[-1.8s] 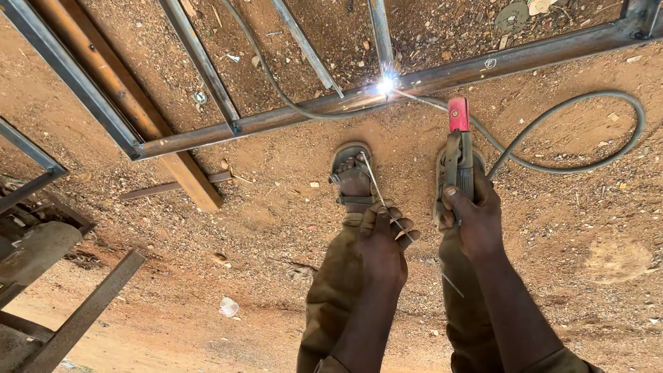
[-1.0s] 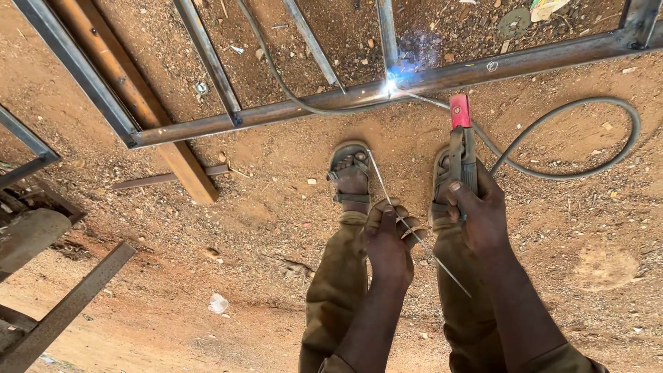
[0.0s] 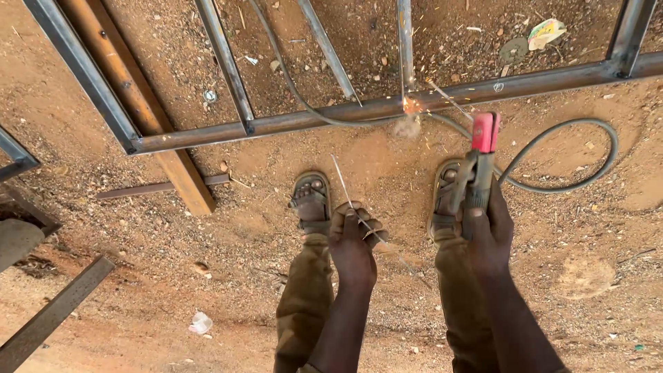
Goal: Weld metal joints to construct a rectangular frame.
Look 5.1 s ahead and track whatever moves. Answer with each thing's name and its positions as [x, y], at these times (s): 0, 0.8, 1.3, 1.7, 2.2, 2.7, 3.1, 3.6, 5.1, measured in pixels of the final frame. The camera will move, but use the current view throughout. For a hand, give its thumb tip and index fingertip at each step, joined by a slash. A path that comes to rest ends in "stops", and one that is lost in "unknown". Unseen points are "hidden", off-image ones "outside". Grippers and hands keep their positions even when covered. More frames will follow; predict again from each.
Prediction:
red-tipped welding electrode holder: [479, 171] [396, 172] [395, 167] [396, 164] [398, 166] [523, 131] [495, 121] [495, 121] [562, 59]
thin bent welding rod: [362, 219] [326, 222] [329, 223] [332, 223] [335, 221] [337, 218] [346, 216] [347, 215] [340, 217]
left hand: [351, 212]/[359, 206] [320, 214]/[327, 211] [319, 214]/[326, 209] [322, 213]/[328, 208] [324, 211]/[331, 206] [327, 210]/[334, 206] [337, 206]/[343, 202] [336, 206]/[344, 202] [332, 209]/[338, 206]
right hand: [473, 206]/[480, 169] [403, 199]/[416, 176] [398, 197]/[413, 174] [397, 194]/[415, 170] [399, 196]/[416, 173] [532, 164]/[549, 141] [503, 143]/[512, 131] [511, 140]/[512, 134] [608, 105]/[618, 103]

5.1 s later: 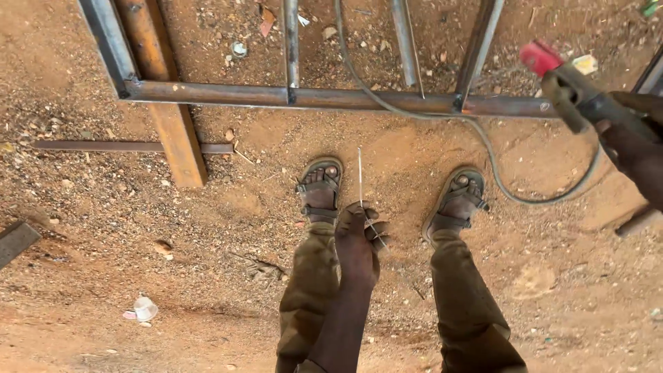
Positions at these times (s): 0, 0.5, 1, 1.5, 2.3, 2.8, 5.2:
red-tipped welding electrode holder: [576, 91] [510, 91] [489, 71] [478, 66] [484, 77] [473, 68] [580, 71]
thin bent welding rod: [368, 220] [370, 223] [370, 224] [371, 224] [371, 223] [371, 223] [447, 121]
left hand: [359, 210]/[366, 207] [358, 211]/[366, 206] [358, 213]/[367, 207] [360, 213]/[368, 206] [360, 212]/[368, 206] [361, 211]/[368, 205] [432, 114]/[438, 101]
right hand: [613, 137]/[617, 137] [529, 106]/[540, 75] [510, 81]/[528, 63] [485, 69]/[518, 64] [503, 90]/[521, 71] [490, 71]/[516, 62] [611, 100]/[601, 89]

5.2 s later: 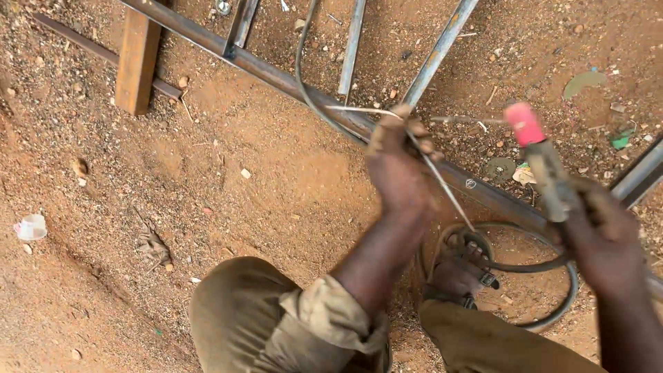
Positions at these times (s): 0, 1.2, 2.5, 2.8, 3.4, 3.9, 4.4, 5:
red-tipped welding electrode holder: [549, 174] [471, 157] [475, 160] [468, 157] [466, 155] [472, 158] [464, 159] [475, 159]
thin bent welding rod: [408, 133] [248, 127] [242, 124] stops
left hand: [398, 120]/[408, 112] [244, 127]/[255, 117] [238, 126]/[251, 115] stops
right hand: [567, 210]/[562, 199] [479, 187]/[491, 155] [484, 192]/[498, 159] [477, 191]/[492, 158] [475, 191]/[492, 157] [479, 191]/[493, 157] [474, 193]/[490, 158] [485, 195]/[501, 160]

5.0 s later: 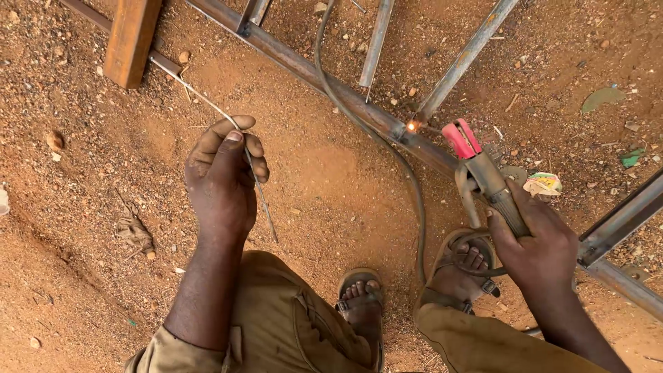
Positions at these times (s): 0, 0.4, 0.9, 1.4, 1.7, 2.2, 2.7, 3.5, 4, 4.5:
red-tipped welding electrode holder: [486, 176] [476, 176] [495, 173] [478, 175] [479, 175] [479, 177] [477, 174] [470, 174] stops
right hand: [495, 213]/[514, 179] [485, 212]/[502, 178] [500, 211]/[520, 178] [488, 210]/[504, 176] [488, 211]/[505, 176] [488, 213]/[506, 178] [487, 211]/[503, 177] [481, 211]/[498, 178] stops

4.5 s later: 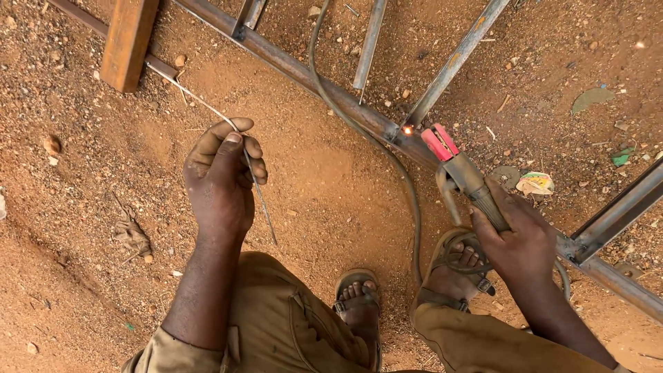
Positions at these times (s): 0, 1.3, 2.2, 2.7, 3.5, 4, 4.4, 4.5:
red-tipped welding electrode holder: [465, 176] [465, 181] [531, 194] [621, 319] [236, 251] [279, 241] [349, 144] [334, 118]
thin bent welding rod: [237, 133] [237, 136] [302, 173] [438, 263] [248, 175] [203, 137] [235, 118] [241, 126]
left hand: [235, 134]/[247, 124] [234, 140]/[246, 129] [303, 188]/[318, 187] [420, 266]/[428, 261] [252, 192]/[258, 187] [214, 156]/[222, 153] [230, 132]/[238, 130] [239, 135]/[247, 132]
right hand: [475, 211]/[492, 177] [477, 215]/[493, 182] [528, 229]/[541, 192] [660, 364]/[597, 323] [247, 302]/[227, 252] [283, 285]/[264, 244] [333, 166]/[357, 158] [318, 139]/[350, 127]

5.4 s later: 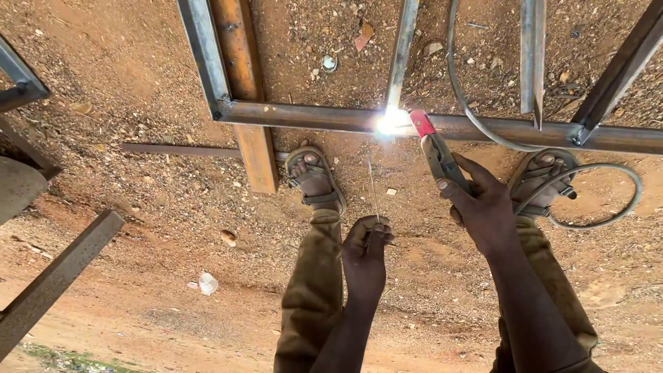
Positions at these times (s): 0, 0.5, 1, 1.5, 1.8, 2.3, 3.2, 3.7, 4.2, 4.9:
red-tipped welding electrode holder: [441, 156] [434, 161] [433, 160] [439, 158] [433, 160] [433, 160] [437, 158] [444, 155] [437, 160] [424, 145]
right hand: [443, 187]/[451, 157] [432, 191]/[445, 161] [428, 193]/[443, 163] [433, 193]/[459, 159] [426, 195]/[449, 156] [430, 191]/[446, 159] [444, 182]/[448, 163] [452, 179]/[459, 160] [444, 186]/[448, 167] [432, 187]/[445, 134]

